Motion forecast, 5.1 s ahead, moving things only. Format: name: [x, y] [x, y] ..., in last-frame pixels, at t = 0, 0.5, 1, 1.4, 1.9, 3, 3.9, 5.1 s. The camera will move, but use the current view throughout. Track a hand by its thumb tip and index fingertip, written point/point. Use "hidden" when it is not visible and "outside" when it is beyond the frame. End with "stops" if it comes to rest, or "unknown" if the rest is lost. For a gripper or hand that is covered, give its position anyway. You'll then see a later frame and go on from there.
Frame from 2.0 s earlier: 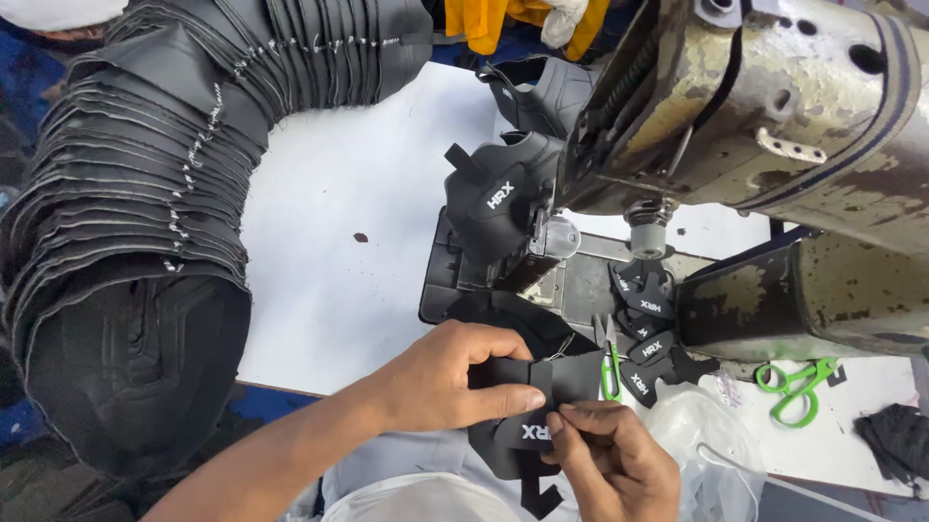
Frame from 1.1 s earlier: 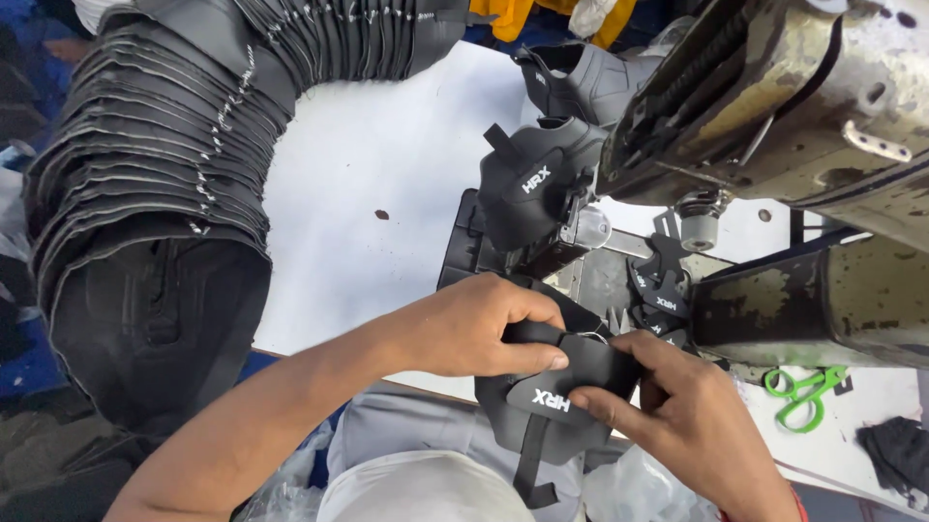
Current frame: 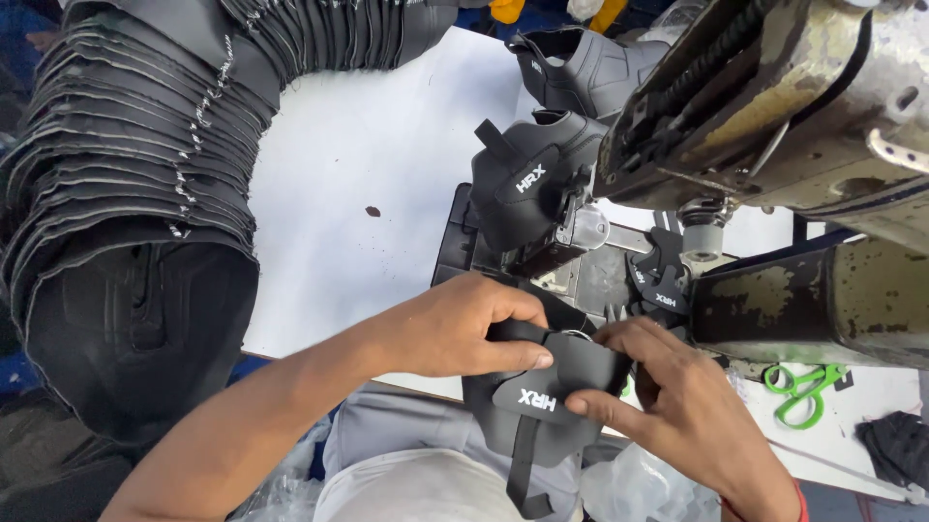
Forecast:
black shoe upper with HRX patch: [540, 380] [541, 347] [552, 291] [554, 288] [556, 271] [554, 255] [544, 248] [535, 228]
left hand: [544, 365]/[535, 349] [540, 316]/[528, 316] [549, 242]/[537, 246] [538, 255]/[538, 249] [530, 242]/[539, 235] [556, 235]/[543, 188] [536, 224]/[543, 167] [534, 223]/[503, 187]
right hand: [572, 403]/[605, 355] [563, 355]/[614, 306] [602, 280]/[589, 234] [578, 281]/[606, 247] [574, 258]/[596, 236] [564, 246]/[587, 230] [579, 244]/[605, 232] [609, 276]/[589, 237]

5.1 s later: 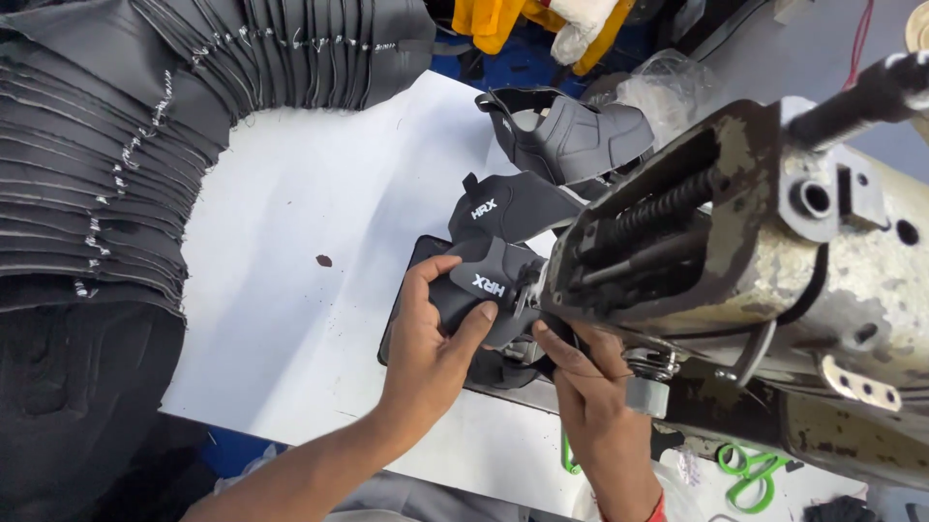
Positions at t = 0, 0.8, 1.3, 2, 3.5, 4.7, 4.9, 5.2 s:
black shoe upper with HRX patch: [493, 302] [490, 335] [505, 339] stops
black shoe upper with HRX patch: [505, 210] [505, 210] [434, 269] [269, 302] hidden hidden hidden hidden
green-handled thread snips: [568, 449] [568, 449] [554, 435] [534, 413] [605, 369] [574, 353] stops
left hand: [489, 305]/[461, 261] [473, 284]/[460, 281] [409, 337]/[379, 353] [401, 295]/[377, 285] [498, 344]/[496, 308] stops
right hand: [563, 363]/[543, 324] [574, 354]/[589, 333] [579, 416]/[592, 424] [511, 412]/[547, 362] [577, 344]/[563, 334] [525, 337]/[543, 343] [522, 340]/[539, 349] [522, 345]/[536, 350]

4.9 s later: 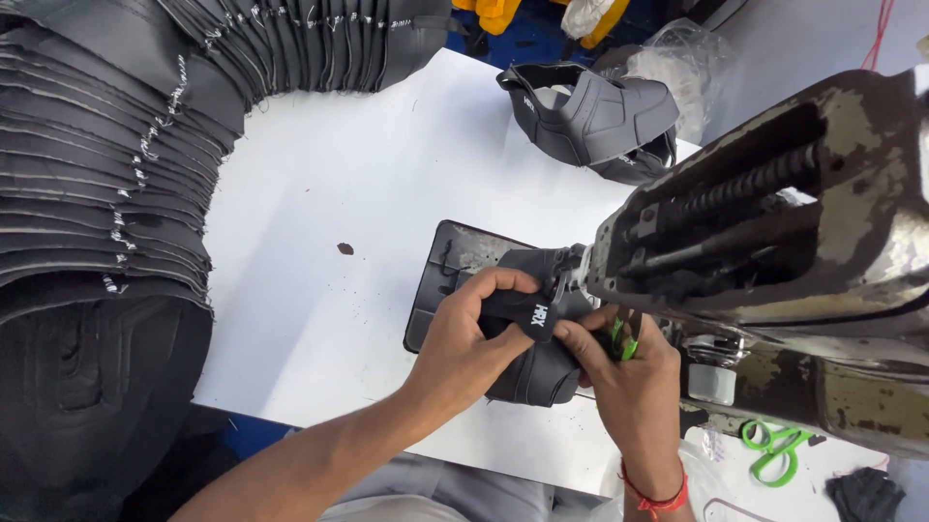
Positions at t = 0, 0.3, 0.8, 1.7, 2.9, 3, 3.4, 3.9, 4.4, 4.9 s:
black shoe upper with HRX patch: [537, 326] [537, 327] [537, 323] [539, 322] [534, 307] [533, 301] [532, 292] [531, 292] [533, 291] [540, 282]
green-handled thread snips: [624, 338] [624, 339] [629, 337] [629, 337] [623, 330] [624, 319] [624, 312] [622, 313] [619, 372] [561, 417]
left hand: [543, 322]/[532, 295] [542, 324]/[534, 296] [539, 324]/[531, 290] [542, 323]/[531, 291] [538, 301]/[535, 299] [537, 294]/[538, 284] [537, 297]/[541, 267] [537, 315]/[536, 258] [538, 315]/[523, 248] [544, 309]/[509, 223]
right hand: [564, 325]/[580, 334] [563, 331]/[577, 335] [595, 334]/[589, 319] [585, 334]/[595, 309] [573, 309]/[586, 313] [573, 297]/[579, 311] [577, 284]/[569, 298] [581, 287]/[580, 302] [573, 353]/[603, 331] [530, 373]/[549, 349]

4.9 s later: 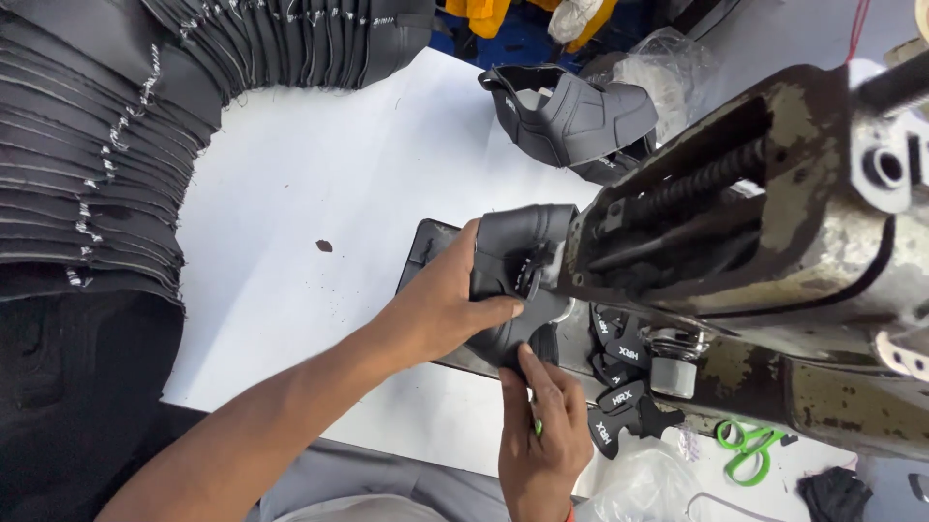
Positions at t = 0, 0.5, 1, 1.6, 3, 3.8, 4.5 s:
black shoe upper with HRX patch: [520, 283] [516, 252] [535, 247] [487, 298] [494, 302] [497, 304] [500, 293]
green-handled thread snips: [536, 418] [567, 367] [549, 377] [549, 382] [538, 382] [566, 368] [567, 363]
left hand: [520, 309]/[489, 223] [516, 280]/[515, 209] [522, 268]/[514, 195] [519, 415]/[494, 435] [495, 297]/[539, 265] [494, 325]/[520, 254] [509, 284]/[556, 247]
right hand: [506, 373]/[525, 350] [539, 334]/[552, 301] [528, 346]/[543, 307] [545, 371]/[551, 324] [550, 362]/[547, 317] [567, 340]/[555, 307] [580, 327]/[570, 297]

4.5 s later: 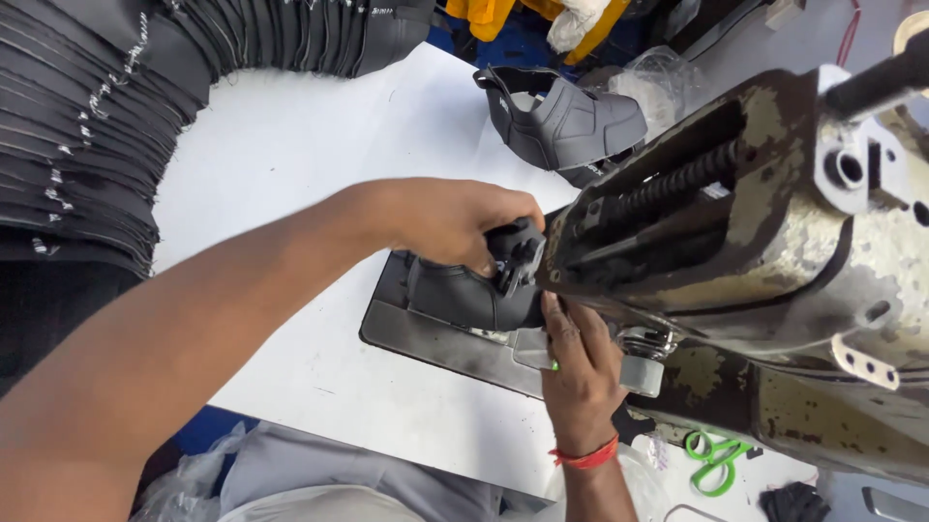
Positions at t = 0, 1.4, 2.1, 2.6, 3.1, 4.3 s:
black shoe upper with HRX patch: [476, 283] [485, 245] stops
black shoe upper: [51, 319] [51, 319] outside outside [340, 362] [384, 360]
black HRX logo patch: hidden [578, 439] [578, 439] [568, 398] [548, 400] [545, 398]
green-handled thread snips: [540, 357] hidden [633, 391] [607, 415] [588, 421] [579, 407]
right hand: [556, 323]/[546, 291] [587, 359]/[614, 342] [604, 377]/[617, 371] [571, 400]/[584, 399] [557, 412]/[559, 405] [547, 400]/[554, 390]

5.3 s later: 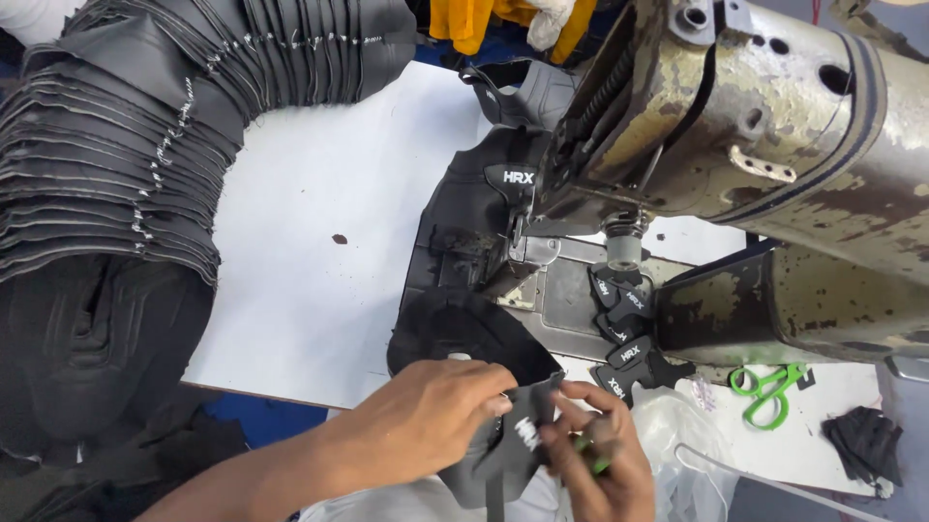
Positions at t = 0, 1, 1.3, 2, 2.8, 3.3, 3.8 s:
black shoe upper: [472, 377] [461, 398] [476, 402] [520, 390] [524, 386] [523, 390] [514, 398]
black HRX logo patch: [531, 428] hidden hidden [632, 400] [518, 430] [518, 423] [510, 412]
green-handled thread snips: [591, 449] hidden hidden [684, 449] [597, 457] [600, 449] [599, 388]
left hand: [500, 406]/[493, 397] [502, 381]/[506, 382] [500, 373]/[506, 375] [511, 400]/[501, 362] [511, 398]/[509, 381] [515, 388]/[511, 370] [510, 376]/[501, 364]
right hand: [558, 430]/[564, 401] [523, 488]/[502, 454] [549, 470]/[533, 442] [629, 416]/[634, 406] [545, 435]/[554, 433] [555, 433]/[566, 424] [528, 401]/[554, 352]

